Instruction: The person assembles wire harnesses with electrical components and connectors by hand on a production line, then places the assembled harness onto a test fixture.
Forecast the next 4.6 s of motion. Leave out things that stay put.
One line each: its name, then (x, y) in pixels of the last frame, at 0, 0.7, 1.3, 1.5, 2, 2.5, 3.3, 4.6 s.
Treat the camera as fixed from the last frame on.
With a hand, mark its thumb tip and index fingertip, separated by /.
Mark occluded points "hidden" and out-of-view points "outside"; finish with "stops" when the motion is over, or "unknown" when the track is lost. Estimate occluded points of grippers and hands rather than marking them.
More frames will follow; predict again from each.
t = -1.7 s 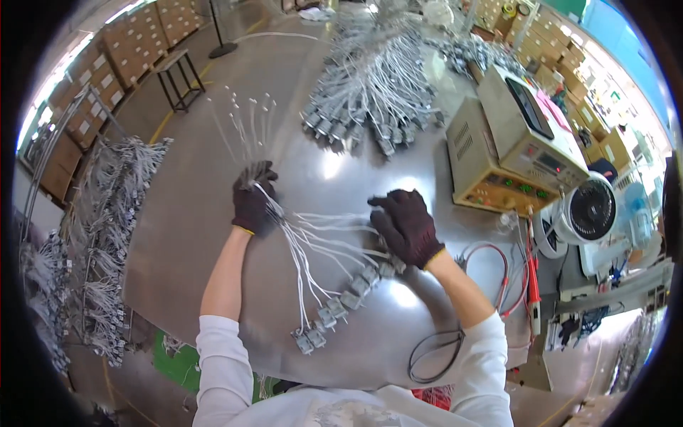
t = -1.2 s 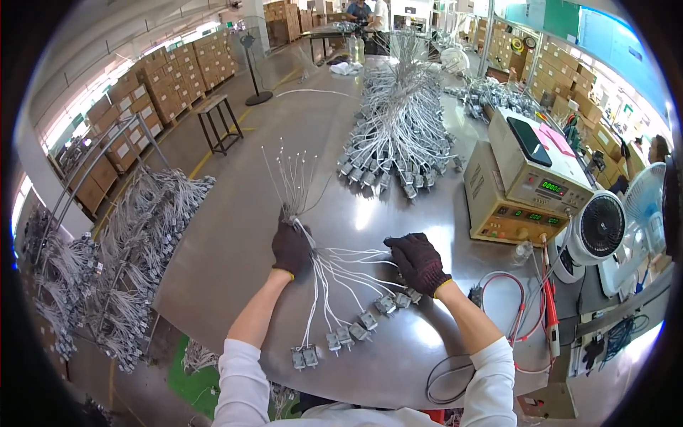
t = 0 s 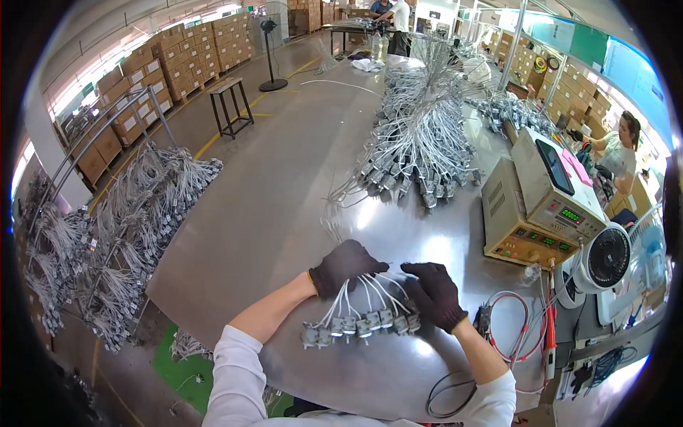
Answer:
black test probe with grey cable: (482, 318) (482, 318) (477, 313) (475, 311) (470, 305) (464, 306) (454, 301) (447, 292)
right hand: (413, 282)/(410, 266) (478, 322)/(496, 295) (478, 315)/(484, 306) (475, 314)/(480, 306) (468, 313)/(471, 298) (462, 308)/(465, 300) (449, 303)/(451, 293) (444, 299)/(442, 286)

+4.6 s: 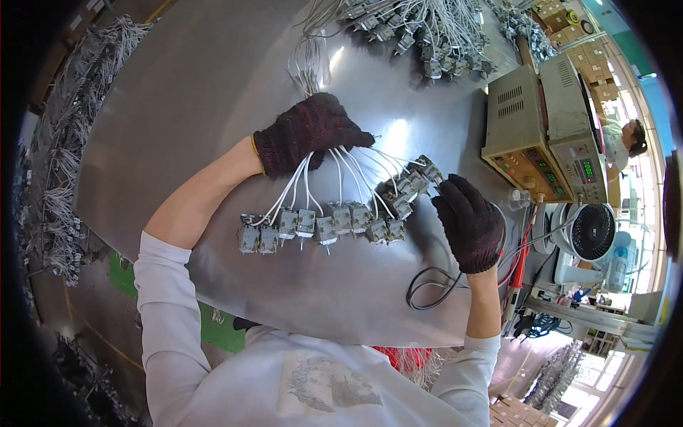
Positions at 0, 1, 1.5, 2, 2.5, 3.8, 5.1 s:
black test probe with grey cable: (443, 192) (425, 202) (420, 204) (427, 214) (423, 225) (431, 227) (424, 215)
left hand: (329, 152)/(371, 140) (343, 142)/(375, 139) (339, 143)/(371, 136) (338, 142)/(372, 137) (334, 149)/(370, 136) (329, 147)/(368, 123) (331, 148)/(368, 121)
right hand: (441, 203)/(446, 186) (427, 210)/(426, 192) (420, 213)/(423, 195) (423, 221)/(426, 202) (420, 229)/(421, 215) (428, 229)/(430, 214) (424, 223)/(426, 209)

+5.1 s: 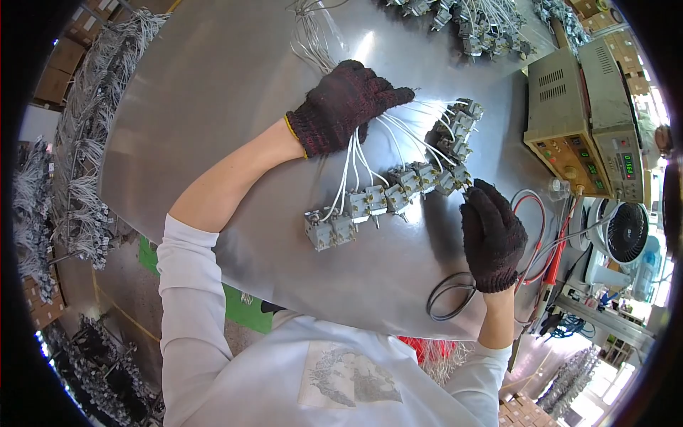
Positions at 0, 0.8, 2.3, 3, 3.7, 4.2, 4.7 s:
bundle of white cords with grey plugs: (382, 137) (381, 133) (386, 127) (386, 127) (389, 123) (369, 79) (369, 79)
black test probe with grey cable: (471, 199) (462, 193) (436, 184) (439, 181) (435, 167) (435, 170) (476, 175)
single white cord with grey plug: hidden hidden hidden hidden hidden (410, 156) (434, 150)
left hand: (369, 121)/(409, 93) (362, 123)/(405, 89) (372, 109)/(395, 82) (366, 112)/(391, 80) (369, 105)/(390, 77) (383, 164)/(422, 147) (420, 158)/(426, 128)
right hand: (469, 208)/(473, 192) (460, 208)/(463, 192) (441, 204)/(439, 182) (441, 192)/(441, 169) (442, 199)/(434, 173) (443, 196)/(437, 168) (470, 191)/(483, 158)

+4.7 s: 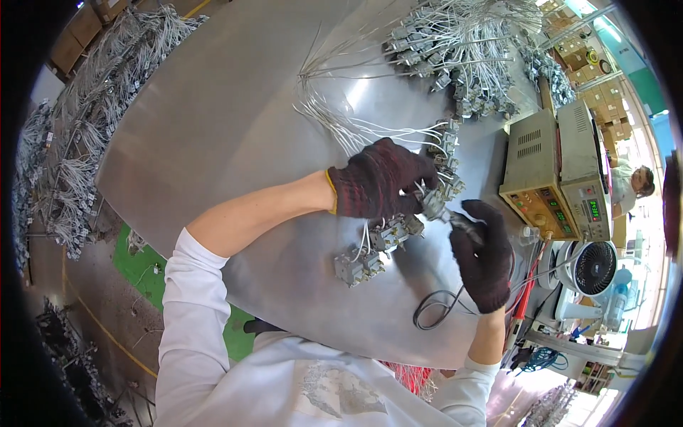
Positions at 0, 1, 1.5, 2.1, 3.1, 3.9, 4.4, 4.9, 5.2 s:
black test probe with grey cable: (461, 222) (431, 228) (428, 226) (445, 226) (436, 221) (478, 228) (451, 239) stops
single white cord with grey plug: (433, 203) (424, 103) stops
single white cord with grey plug: hidden hidden hidden (419, 218) (422, 213) (427, 146) (415, 126) (432, 126) (432, 126)
left hand: (419, 207)/(426, 184) (415, 114)/(409, 117) (395, 215)/(420, 168) (396, 255)/(416, 206) (411, 216)/(417, 202) (413, 167)/(424, 134) (408, 146)/(412, 125) (380, 263)/(430, 205) (373, 271)/(425, 197)
right hand: (455, 234)/(467, 211) (431, 243)/(434, 227) (426, 248)/(425, 227) (437, 234)/(437, 217) (441, 239)/(436, 222) (470, 233)/(474, 216) (442, 247)/(444, 230) (442, 241)/(443, 225) (448, 241)/(449, 226)

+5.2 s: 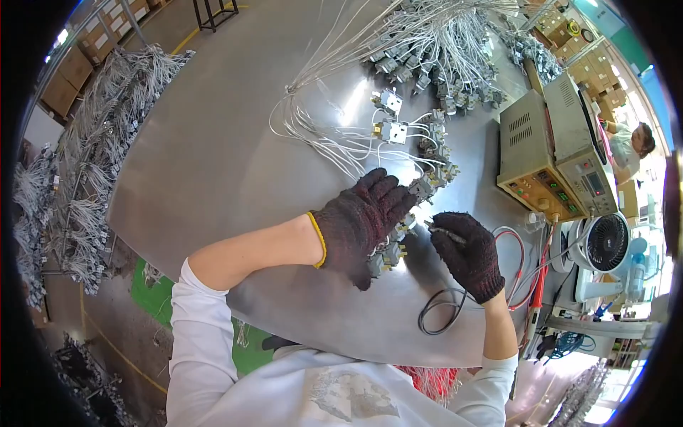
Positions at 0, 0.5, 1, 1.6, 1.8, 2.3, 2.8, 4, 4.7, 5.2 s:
black test probe with grey cable: (444, 232) (445, 222) (423, 220) (424, 216) (441, 231) (436, 228) (420, 224) (427, 270) (426, 266) hidden
left hand: (367, 274)/(409, 197) (381, 259)/(406, 194) (381, 256)/(411, 194) (382, 255)/(411, 193) (380, 256)/(409, 193) (379, 257)/(406, 195) (381, 259)/(407, 196) (391, 259)/(415, 190) (389, 259)/(416, 187) (355, 192)/(353, 115)
right hand: (438, 237)/(438, 221) (437, 225)/(438, 210) (423, 227)/(421, 212) (428, 226)/(425, 211) (432, 233)/(432, 218) (426, 231)/(425, 216) (422, 237)/(421, 219) (425, 271)/(425, 255) (430, 273)/(429, 259) (442, 201)/(447, 171)

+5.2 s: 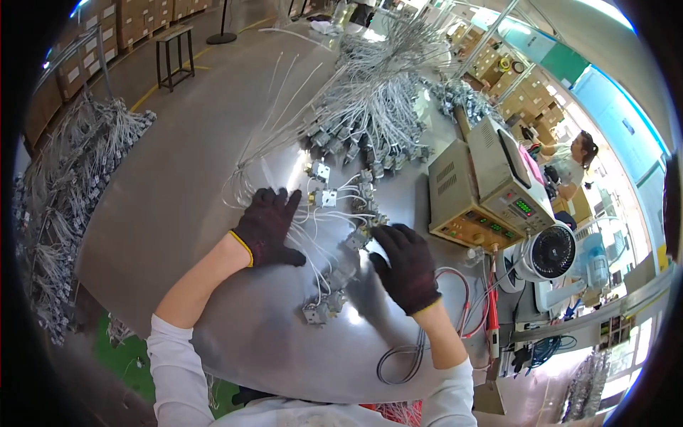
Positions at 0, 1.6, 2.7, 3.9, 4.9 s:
bundle of white cords with grey plugs: (318, 230) (324, 253) (293, 244) (282, 216) (329, 265)
single white cord with grey plug: (319, 171) (337, 193) (306, 173) (282, 159) (349, 203)
single white cord with grey plug: (324, 199) (385, 301) (448, 374) (438, 417) hidden
left hand: (301, 257)/(295, 192) (284, 247)/(291, 234) (273, 227)/(281, 211) (259, 211)/(259, 199) (297, 255)/(299, 242)
right hand: (376, 256)/(376, 231) (389, 309)/(391, 302) (439, 384)/(432, 385) (433, 418)/(440, 408) (473, 291)/(476, 278)

